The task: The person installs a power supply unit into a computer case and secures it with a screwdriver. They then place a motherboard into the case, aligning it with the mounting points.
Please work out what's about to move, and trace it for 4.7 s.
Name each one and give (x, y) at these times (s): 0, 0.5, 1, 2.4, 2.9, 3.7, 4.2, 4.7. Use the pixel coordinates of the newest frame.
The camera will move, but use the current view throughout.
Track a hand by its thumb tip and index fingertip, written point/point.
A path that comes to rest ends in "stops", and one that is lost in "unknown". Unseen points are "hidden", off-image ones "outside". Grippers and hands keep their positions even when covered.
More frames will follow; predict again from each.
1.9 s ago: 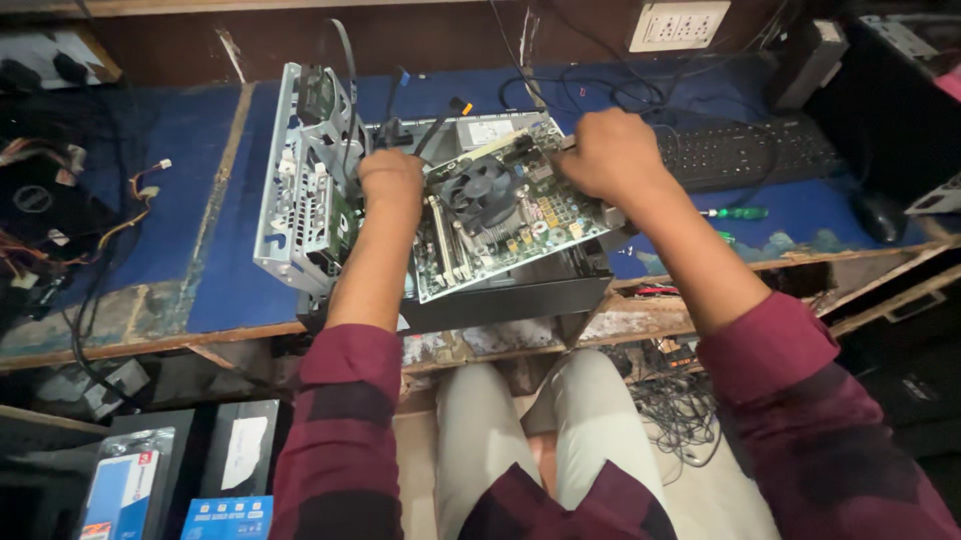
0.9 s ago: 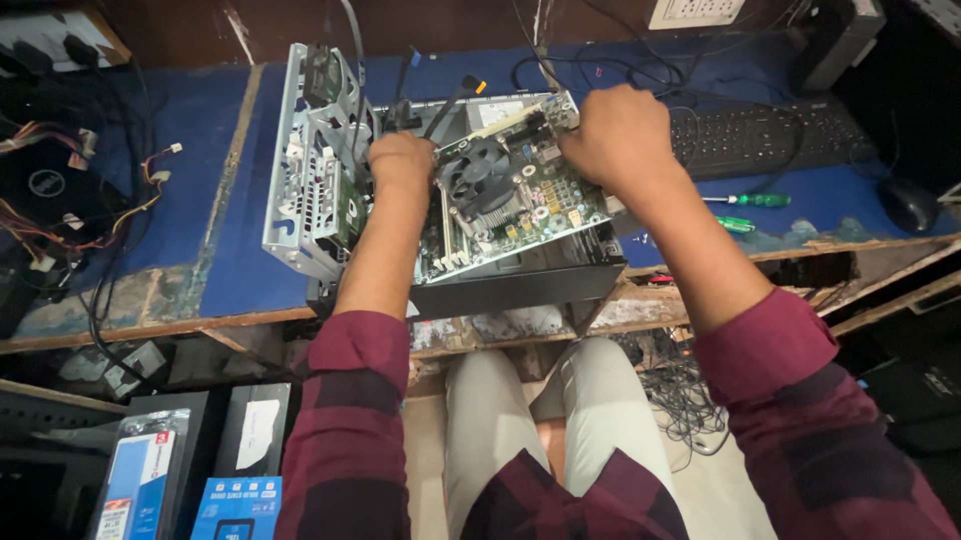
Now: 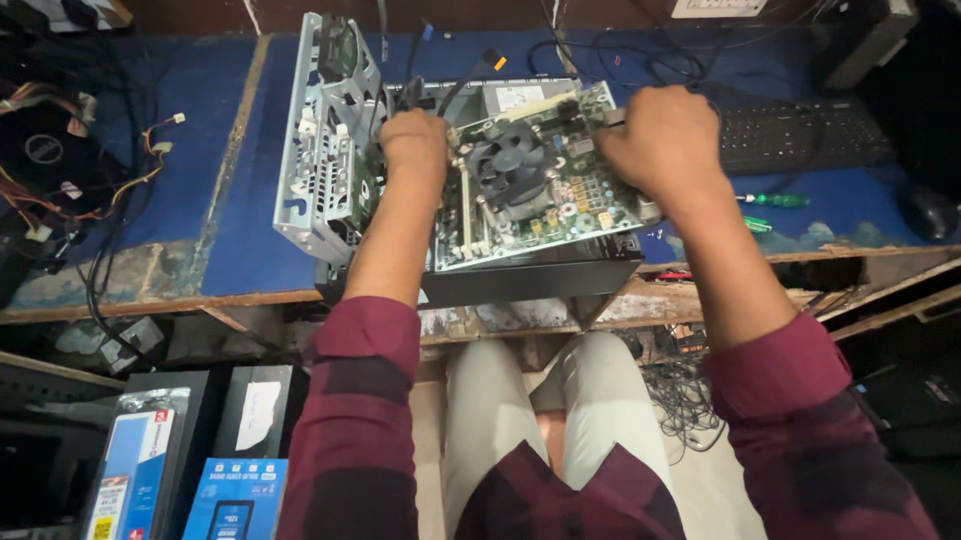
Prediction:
green motherboard with CPU fan: (541, 177) (533, 170) (527, 174) (518, 172) (530, 170) (529, 170) (532, 179) (517, 188)
bundle of internal computer cables: (420, 108) (418, 107) (413, 102) (480, 128) (480, 128) (480, 128) (480, 128) (463, 105)
left hand: (425, 139)/(430, 135) (423, 139)/(424, 130) (423, 125)/(425, 116) (537, 238)/(516, 133) (601, 257)/(619, 138) (593, 245)/(614, 129) (544, 197)/(531, 116) (431, 195)/(438, 154)
right hand: (603, 134)/(644, 130) (593, 134)/(629, 135) (576, 144)/(602, 145) (555, 156)/(589, 140) (641, 218)/(668, 169) (637, 207)/(629, 213) (576, 89)/(579, 69) (501, 123)/(530, 92)

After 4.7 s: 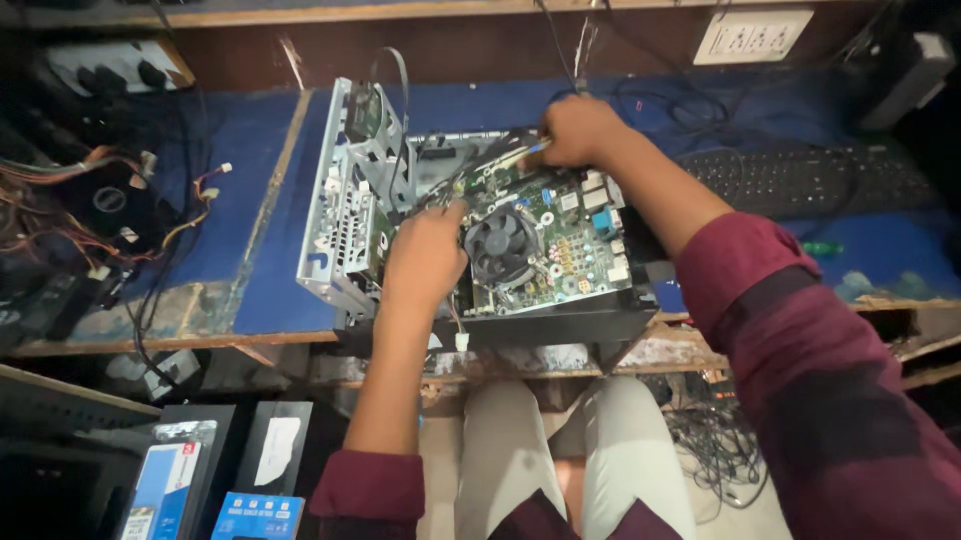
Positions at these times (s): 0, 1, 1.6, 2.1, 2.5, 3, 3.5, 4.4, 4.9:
bundle of internal computer cables: (478, 165) (479, 162) (477, 155) (487, 156) (460, 153) (465, 155) (451, 169) (445, 172) (434, 175)
left hand: (449, 244)/(457, 206) (496, 229)/(460, 194) (443, 235)/(433, 193) (458, 207)/(463, 184) (476, 190)/(470, 160) (478, 192)/(456, 185) (470, 190)/(442, 191) (462, 180)/(448, 195) (452, 191)/(439, 192)
right hand: (520, 174)/(550, 143) (512, 181)/(557, 146) (500, 180)/(543, 146) (504, 184)/(548, 157) (510, 179)/(546, 164) (553, 149)/(569, 113) (589, 245)/(622, 192) (601, 252)/(610, 188) (592, 266)/(607, 207)

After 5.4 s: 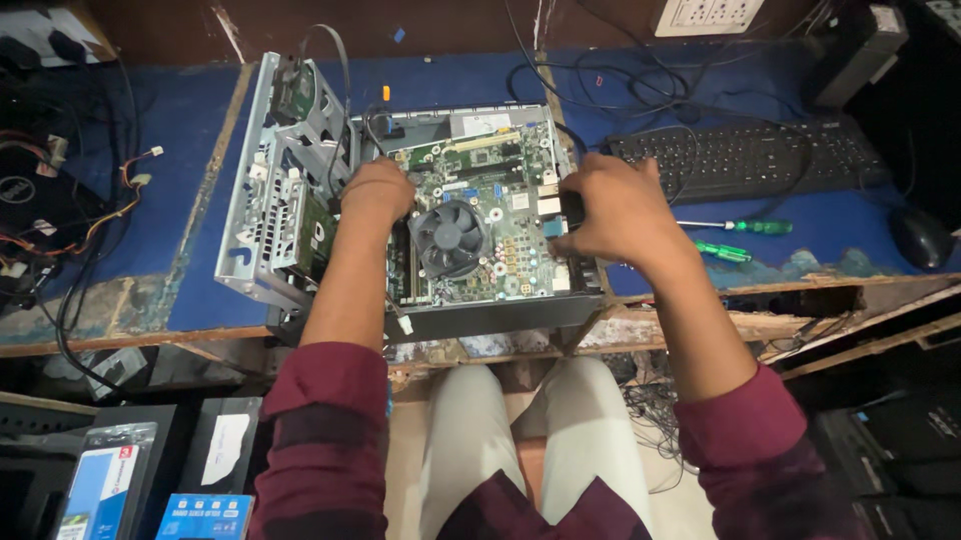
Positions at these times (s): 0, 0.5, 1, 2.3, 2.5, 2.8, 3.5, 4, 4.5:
green motherboard with CPU fan: (486, 222) (485, 225) (486, 226) (471, 241) (471, 241) (475, 242) (490, 239) (483, 243) (478, 249)
bundle of internal computer cables: (375, 154) (365, 158) (360, 158) (351, 162) (354, 159) (359, 158) (377, 171) (374, 166) (403, 151)
left hand: (400, 181)/(386, 174) (399, 185)/(390, 184) (396, 180)/(384, 176) (395, 188)/(377, 183) (399, 189)/(380, 178) (398, 184)/(381, 177) (413, 194)/(402, 188) (411, 150)/(402, 174) (427, 168)/(414, 172)
right hand: (561, 252)/(567, 198) (560, 244)/(572, 176) (561, 256)/(558, 201) (605, 240)/(610, 221) (631, 220)/(641, 227) (530, 237)/(533, 232) (542, 221)/(546, 222) (542, 228)/(546, 227) (545, 202)/(521, 183)

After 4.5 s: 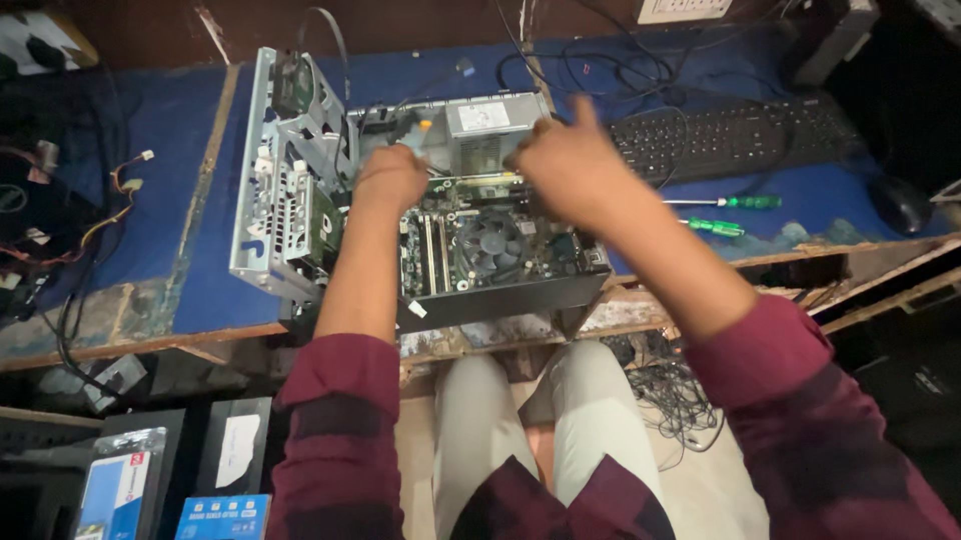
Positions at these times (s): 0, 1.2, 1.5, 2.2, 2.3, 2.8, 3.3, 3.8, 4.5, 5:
bundle of internal computer cables: (399, 144) (413, 166) (405, 164) (398, 165) (397, 163) (402, 160) (398, 170) (401, 170) (400, 171) (412, 164)
left hand: (424, 160)/(410, 165) (453, 177)/(426, 187) (431, 182)/(422, 180) (416, 196)/(412, 185) (414, 193)/(411, 181) (409, 182)/(400, 173) (413, 192)/(401, 187) (411, 202)/(398, 193) (412, 204)/(401, 204) (436, 199)/(411, 189)
right hand: (546, 185)/(521, 168) (597, 276)/(632, 257) (516, 283)/(493, 216) (520, 268)/(474, 228) (514, 277)/(475, 225) (528, 249)/(518, 185) (563, 312)/(593, 261) (561, 313)/(583, 276) (554, 313)/(587, 251) (552, 311)/(593, 243)

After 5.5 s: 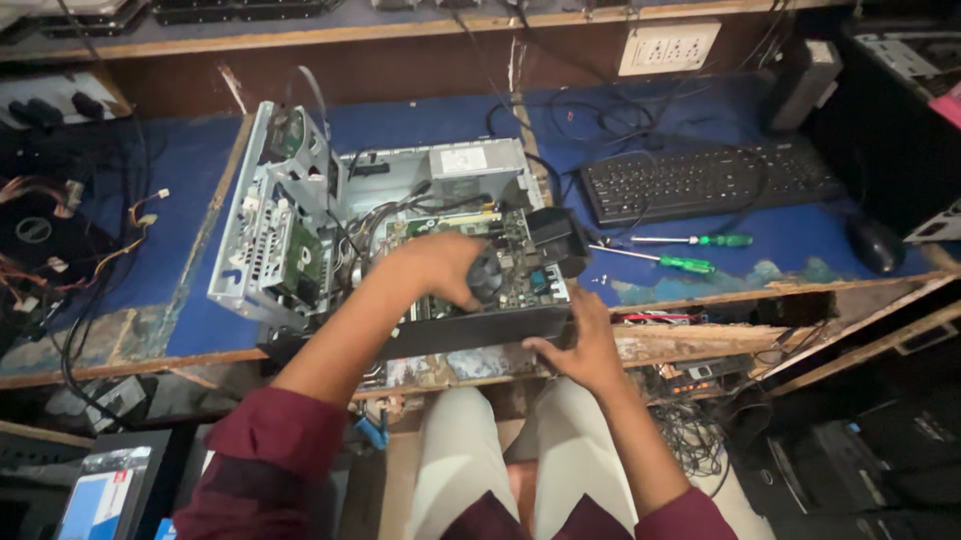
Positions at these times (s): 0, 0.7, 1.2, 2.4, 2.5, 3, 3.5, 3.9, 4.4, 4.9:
green-handled screwdriver: (665, 261) (665, 261) (665, 261) (665, 261) (665, 261) (665, 261) (665, 261) (665, 261) (669, 262) (731, 168)
left hand: (470, 312)/(476, 262) (451, 304)/(464, 236) (459, 311)/(470, 243) (461, 311)/(471, 246) (462, 311)/(472, 244) (460, 314)/(470, 246) (466, 322)/(471, 252) (468, 326)/(473, 249) (471, 318)/(471, 242) (470, 312)/(474, 248)
right hand: (526, 345)/(567, 280) (527, 349)/(564, 289) (527, 355)/(565, 296) (526, 351)/(565, 288) (526, 351)/(564, 290) (526, 370)/(560, 318) (537, 371)/(545, 332) (543, 364)/(571, 318) (687, 271)/(695, 252) (774, 163)/(816, 119)

